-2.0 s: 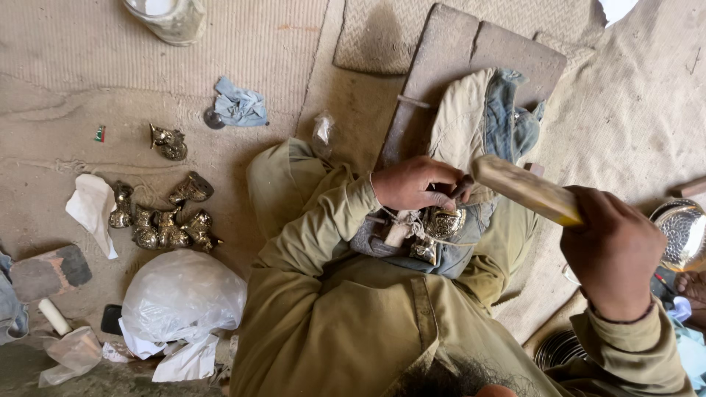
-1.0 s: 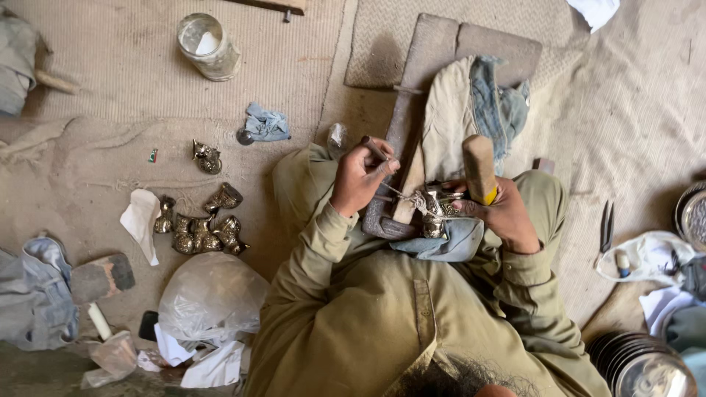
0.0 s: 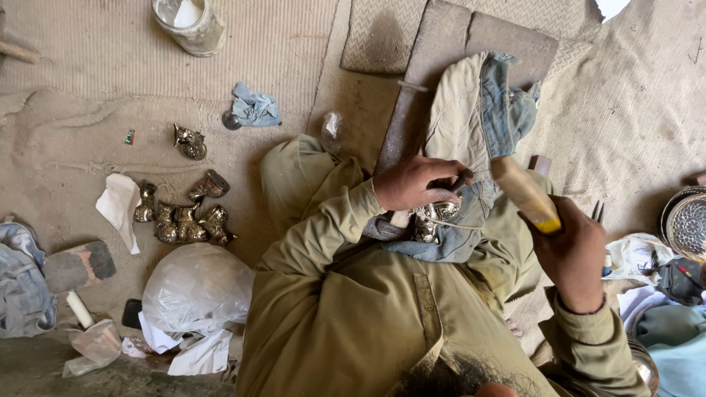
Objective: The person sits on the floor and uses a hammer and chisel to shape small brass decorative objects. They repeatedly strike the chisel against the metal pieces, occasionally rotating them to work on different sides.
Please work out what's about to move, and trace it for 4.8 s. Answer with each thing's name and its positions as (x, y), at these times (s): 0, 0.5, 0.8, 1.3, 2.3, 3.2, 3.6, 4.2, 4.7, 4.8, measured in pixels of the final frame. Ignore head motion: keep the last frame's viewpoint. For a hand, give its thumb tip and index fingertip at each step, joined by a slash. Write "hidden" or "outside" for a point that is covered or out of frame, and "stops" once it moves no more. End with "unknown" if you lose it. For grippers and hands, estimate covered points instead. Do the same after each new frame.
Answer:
wooden mallet stick with yellow handle: (529, 198) (528, 193) (545, 213) (532, 197) (541, 199) (519, 216) (556, 271) outside outside (575, 387)
dark metal chisel: (459, 182) (462, 184) (461, 187) (461, 186) (441, 190) (409, 188) (461, 185) (442, 183) (407, 153) (386, 149)
engraved brass ornament: (435, 217) (435, 217) (435, 217) (435, 217) (435, 217) (435, 217) (435, 217) (419, 224) (412, 206) (412, 208)
left hand: (457, 205)/(467, 179) (457, 205)/(472, 180) (458, 204)/(473, 183) (456, 205)/(467, 186) (444, 206)/(444, 193) (433, 197)/(429, 190) (457, 190)/(459, 179) (445, 193)/(449, 192) (417, 163)/(426, 169) (400, 160)/(409, 161)
right hand: (525, 217)/(542, 209) (558, 210)/(559, 199) (553, 213)/(554, 204) (553, 204)/(560, 203) (555, 207)/(550, 195) (541, 215)/(540, 201) (553, 294)/(564, 287) outside (564, 380)/(571, 380) (559, 366)/(570, 369)

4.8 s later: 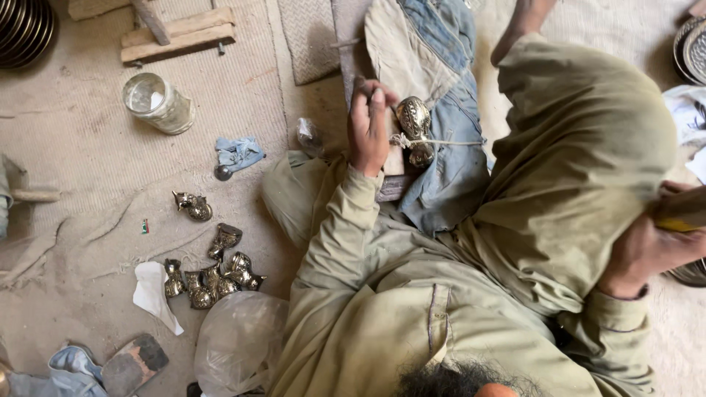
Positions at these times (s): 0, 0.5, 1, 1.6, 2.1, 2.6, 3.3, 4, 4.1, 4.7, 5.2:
wooden mallet stick with yellow handle: (684, 210) (495, 131) (507, 124) (509, 116) (509, 116) (509, 116) (509, 116) (509, 116) (490, 130) (517, 104) (533, 66)
dark metal chisel: (365, 92) (390, 111) (373, 112) (379, 81) (379, 94) (379, 99) (379, 106) (386, 108) (368, 107) (434, 82) (442, 84)
engraved brass ornament: (415, 129) (414, 132) (409, 132) (404, 115) (413, 120) (412, 127) (415, 132) (418, 127) (427, 135) stops
left hand: (380, 92)/(390, 92) (432, 135)/(400, 103) (414, 131)/(388, 116) (417, 97)/(389, 73) (412, 110)/(393, 94) (407, 115)/(392, 94) (414, 135)/(404, 105) (414, 129)/(400, 97) (400, 114)/(379, 93) (445, 99)/(436, 74) (445, 100)/(440, 60)
right hand: (651, 198)/(663, 192) (476, 158)/(481, 140) (499, 174)/(516, 153) (528, 135)/(533, 112) (435, 154)/(443, 120) (434, 147)/(449, 139) (442, 131)/(449, 113) (464, 115)/(461, 97) (481, 117)/(481, 102) (504, 131)/(522, 92) (530, 120)/(540, 86)

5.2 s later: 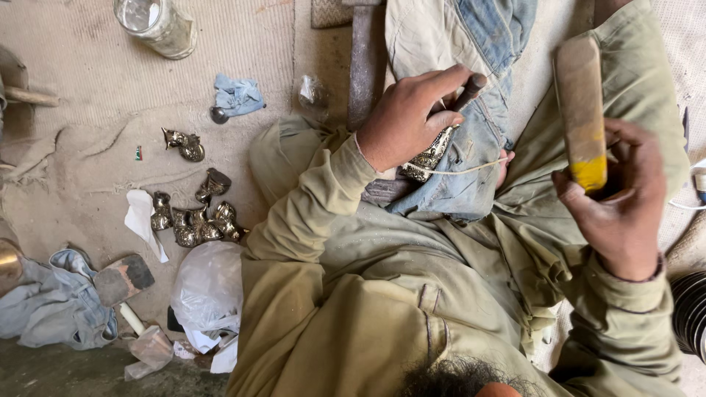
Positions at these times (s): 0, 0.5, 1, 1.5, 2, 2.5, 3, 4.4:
wooden mallet stick with yellow handle: (582, 119) (628, 103) (572, 114) (585, 103) (589, 105) (559, 115) (600, 100) (626, 119)
dark metal chisel: (466, 96) (481, 94) (484, 95) (483, 96) (483, 102) (480, 95) (483, 101) (481, 116)
left hand: (465, 116)/(472, 64) (472, 123)/(486, 76) (471, 123)/(490, 82) (471, 124)/(488, 81) (469, 125)/(490, 87) (465, 123)/(482, 84) (470, 129)/(486, 94) (467, 144)/(493, 103)
right hand: (561, 174)/(593, 135) (615, 159)/(644, 113) (602, 147)/(625, 108) (596, 157)/(607, 110) (598, 156)/(618, 109) (594, 154)/(607, 115) (591, 155)/(610, 125) (586, 164)/(599, 152)

